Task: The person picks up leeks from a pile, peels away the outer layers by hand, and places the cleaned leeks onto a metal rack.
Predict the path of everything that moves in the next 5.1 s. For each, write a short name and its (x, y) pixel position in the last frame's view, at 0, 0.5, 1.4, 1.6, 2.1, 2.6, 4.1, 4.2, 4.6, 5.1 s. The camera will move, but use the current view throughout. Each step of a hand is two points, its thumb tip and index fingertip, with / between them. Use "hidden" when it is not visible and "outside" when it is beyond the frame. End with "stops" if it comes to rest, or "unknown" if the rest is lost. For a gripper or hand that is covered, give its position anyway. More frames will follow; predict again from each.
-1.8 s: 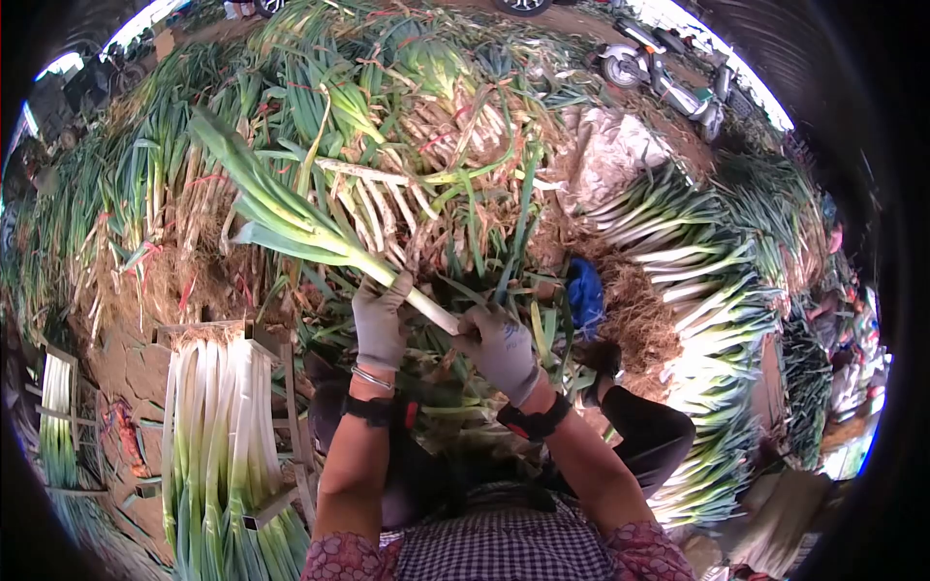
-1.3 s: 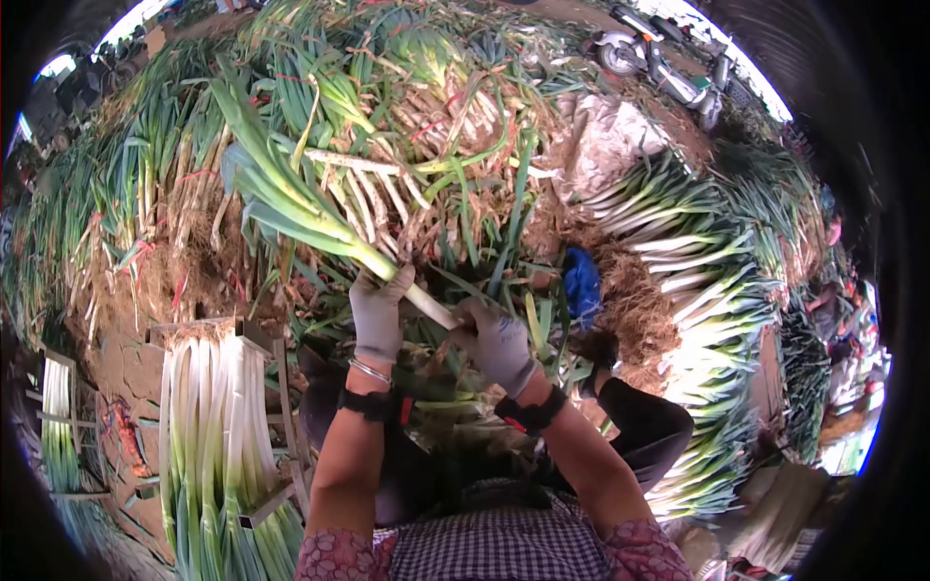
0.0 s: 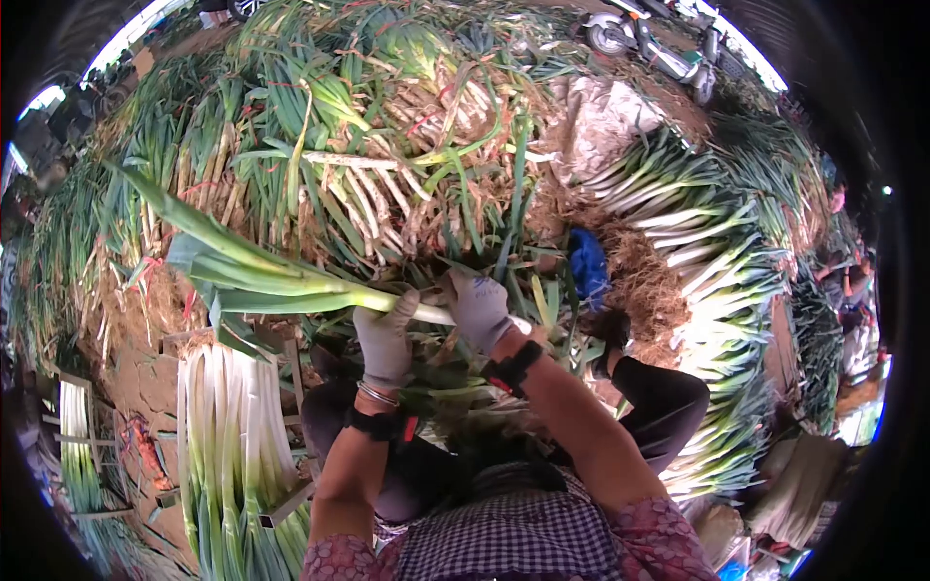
long leek with green leaves: (341, 293) (360, 274) (353, 292) (343, 295) (321, 291) (319, 287) hidden hidden hidden hidden
leek with dirty outer layers: (312, 157) (312, 157) (312, 157) (312, 157) (312, 157) (312, 157) (312, 157) (312, 157) (312, 157) (329, 186)
left hand: (412, 293)/(404, 290) (416, 281)/(406, 276) (371, 267)/(379, 269) (363, 275)/(370, 285) (338, 272)/(348, 296) (337, 261)/(339, 263) (492, 293)/(495, 294) (470, 295)/(473, 296) (394, 286)/(407, 279) (353, 288)/(367, 281)
right hand: (447, 286)/(451, 283) (474, 319)/(474, 315) (480, 286)/(485, 278) (469, 283)/(474, 280) (502, 316)/(506, 310) (561, 350)/(560, 324) (714, 379)/(715, 373) (733, 295)/(733, 282) (407, 201)/(412, 174) (393, 250)/(394, 236)

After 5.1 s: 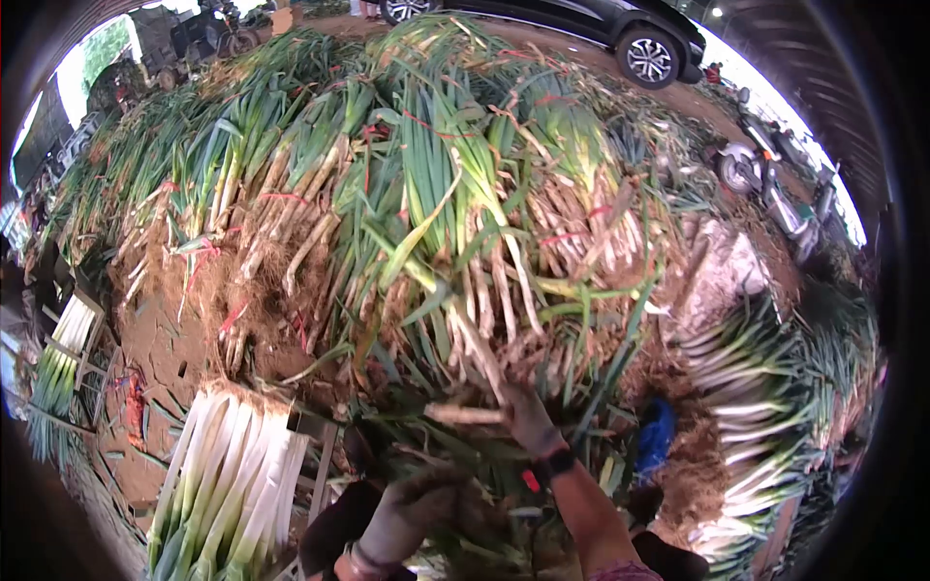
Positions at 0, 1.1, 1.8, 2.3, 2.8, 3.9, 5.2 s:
leek with dirty outer layers: (448, 302) (498, 479) (404, 439) (428, 476) (404, 447) (461, 460) (452, 499)
small knife: hidden hidden hidden hidden hidden (380, 467) (373, 487)
left hand: (451, 492)/(466, 479) (484, 470)/(494, 455) (370, 429)/(387, 414) (380, 480)/(386, 464) (303, 479)/(305, 467) (466, 468)/(468, 441) (434, 492)/(473, 462)
right hand: (492, 404)/(498, 386) (495, 491)/(522, 452) (545, 555)/(563, 525) (480, 507)/(485, 492) (469, 503)/(478, 488) (475, 487)/(504, 457) (447, 513)/(473, 503)

